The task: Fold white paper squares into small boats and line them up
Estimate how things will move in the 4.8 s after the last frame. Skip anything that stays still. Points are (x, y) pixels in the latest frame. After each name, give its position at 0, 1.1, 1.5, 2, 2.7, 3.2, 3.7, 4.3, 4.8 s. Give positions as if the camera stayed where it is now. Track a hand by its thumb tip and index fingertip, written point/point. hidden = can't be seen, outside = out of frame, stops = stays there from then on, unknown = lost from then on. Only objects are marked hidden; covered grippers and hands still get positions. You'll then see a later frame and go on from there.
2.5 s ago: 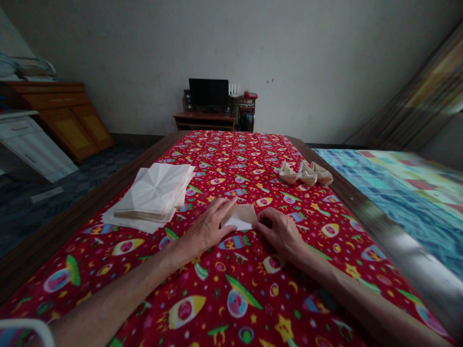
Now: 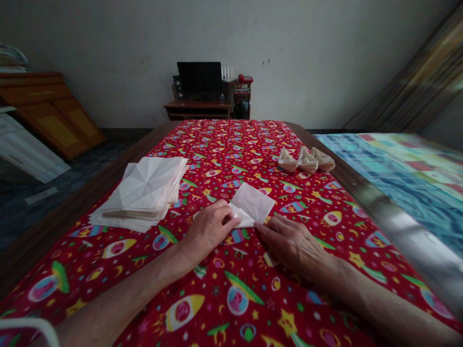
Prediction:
white folded paper square: (248, 207) (248, 207) (248, 207) (249, 207) (247, 207) (246, 208) (244, 209) (251, 218) (246, 217)
left hand: (238, 218)/(230, 224) (237, 219)/(228, 223) (236, 218)/(228, 223) (242, 227)/(245, 227) (242, 247)/(251, 226) (219, 244)/(232, 227) (226, 238)/(232, 231) (230, 215)/(240, 214) (231, 232)/(244, 227)
right hand: (265, 240)/(255, 232) (266, 243)/(256, 235) (266, 242)/(257, 237) (266, 242)/(258, 238) (265, 236)/(260, 237) (265, 234)/(259, 237) (269, 202)/(264, 195) (269, 234)/(263, 235) (261, 252)/(250, 236)

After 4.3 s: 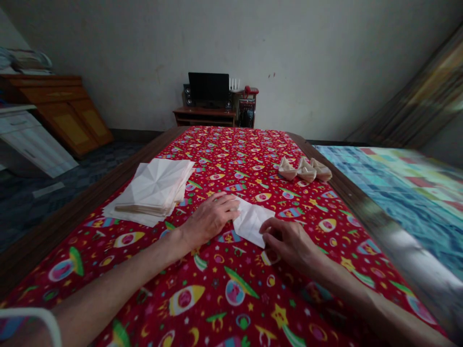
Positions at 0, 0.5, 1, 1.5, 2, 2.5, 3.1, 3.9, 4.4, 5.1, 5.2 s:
white folded paper square: (250, 221) (246, 219) (243, 216) (242, 214) (242, 213) (242, 212) (241, 211) (245, 215) (247, 215) (244, 210) (245, 211)
left hand: (231, 216)/(240, 217) (231, 232)/(244, 228) (228, 233)/(242, 231) (229, 235)/(245, 225) (230, 237)/(244, 232) (228, 240)/(248, 228) (229, 241)/(248, 231) (226, 237)/(243, 235) (224, 217)/(241, 209) (228, 240)/(243, 231) (227, 242)/(241, 232)
right hand: (267, 236)/(261, 237) (259, 252)/(249, 236) (254, 229)/(253, 237) (251, 222)/(261, 231) (251, 220)/(260, 228) (250, 220)/(259, 228) (251, 231)/(245, 224) (266, 251)/(251, 237) (260, 248)/(248, 236) (250, 246)/(237, 228) (251, 247)/(237, 227)

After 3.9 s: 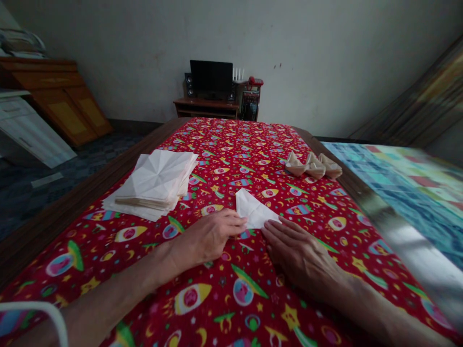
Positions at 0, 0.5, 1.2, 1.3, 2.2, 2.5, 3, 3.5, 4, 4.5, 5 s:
left hand: (232, 233)/(250, 232) (231, 212)/(249, 205) (235, 236)/(250, 227) (235, 238)/(249, 229) (240, 228)/(251, 218) (243, 220)/(251, 214) (246, 208)/(251, 192) (243, 204)/(248, 196) (234, 209)/(240, 202) stops
right hand: (275, 249)/(259, 234) (269, 246)/(255, 233) (259, 244)/(244, 225) (259, 245)/(245, 223) (258, 254)/(249, 223) (272, 252)/(261, 230) (268, 223)/(268, 214) (269, 220)/(271, 214) (263, 207)/(262, 208) (267, 210)/(264, 209) (269, 211)/(272, 212)

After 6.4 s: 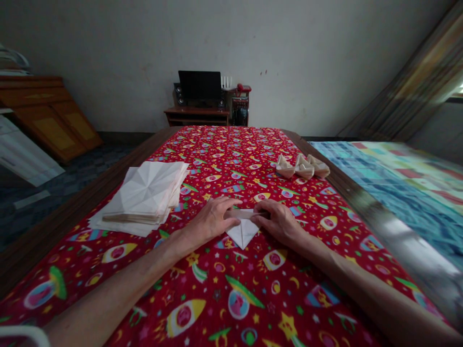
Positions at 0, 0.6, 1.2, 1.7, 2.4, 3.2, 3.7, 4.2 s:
white folded paper square: (242, 227) (242, 225) (241, 225) (242, 219) (242, 225) (242, 224) (243, 228) (245, 214)
left hand: (237, 220)/(243, 204) (229, 219)/(228, 224) (212, 234)/(231, 228) (253, 255)/(257, 229) (232, 254)/(235, 229) (229, 224)/(226, 212) (230, 224)/(227, 223) (230, 214)/(232, 217)
right hand: (255, 217)/(256, 217) (256, 222)/(261, 228) (266, 241)/(258, 237) (263, 241)/(258, 237) (264, 243)/(255, 230) (256, 224)/(254, 205) (258, 222)/(257, 212) (265, 223)/(262, 225)

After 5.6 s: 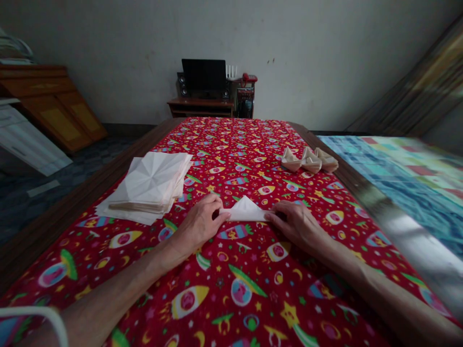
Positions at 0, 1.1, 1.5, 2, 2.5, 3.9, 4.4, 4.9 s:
white folded paper square: (245, 210) (245, 207) (247, 208) (246, 208) (245, 210) (237, 203) (250, 209) (254, 209)
left hand: (229, 212)/(223, 217) (237, 234)/(258, 219) (251, 244)/(259, 220) (241, 240)/(252, 220) (221, 235)/(232, 218) (236, 218)/(229, 186) (237, 203)/(243, 179) (244, 202)/(257, 193)
right hand: (268, 214)/(273, 221) (268, 214)/(275, 222) (270, 218)/(261, 207) (263, 249)/(253, 220) (269, 240)/(259, 222) (251, 211)/(252, 216) (262, 205)/(262, 207) (260, 204)/(258, 206)

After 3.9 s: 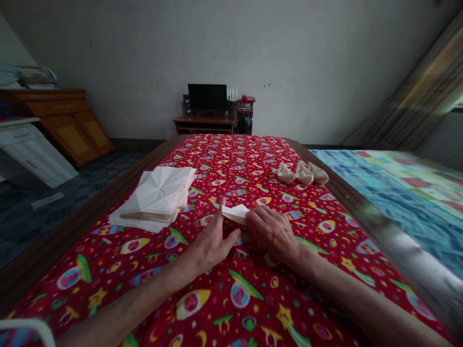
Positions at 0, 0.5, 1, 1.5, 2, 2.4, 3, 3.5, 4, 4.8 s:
white folded paper square: (237, 213) (248, 218) (252, 219) (247, 224) (247, 228) stops
left hand: (235, 227)/(229, 197) (236, 213)/(242, 191) (242, 211)/(254, 204) (245, 217)/(246, 220) (234, 225)/(246, 222) (236, 227)/(246, 220) (242, 237)/(243, 237) (234, 237)/(240, 233) (241, 233)/(252, 222) (233, 252)/(247, 246)
right hand: (249, 220)/(250, 225) (259, 214)/(259, 217) (257, 214)/(255, 216) (257, 225)/(254, 225) (259, 225)/(257, 227) (259, 224)/(257, 228) (262, 230)/(259, 232) (264, 245)/(253, 238) (262, 242)/(250, 238) (263, 246)/(249, 234)

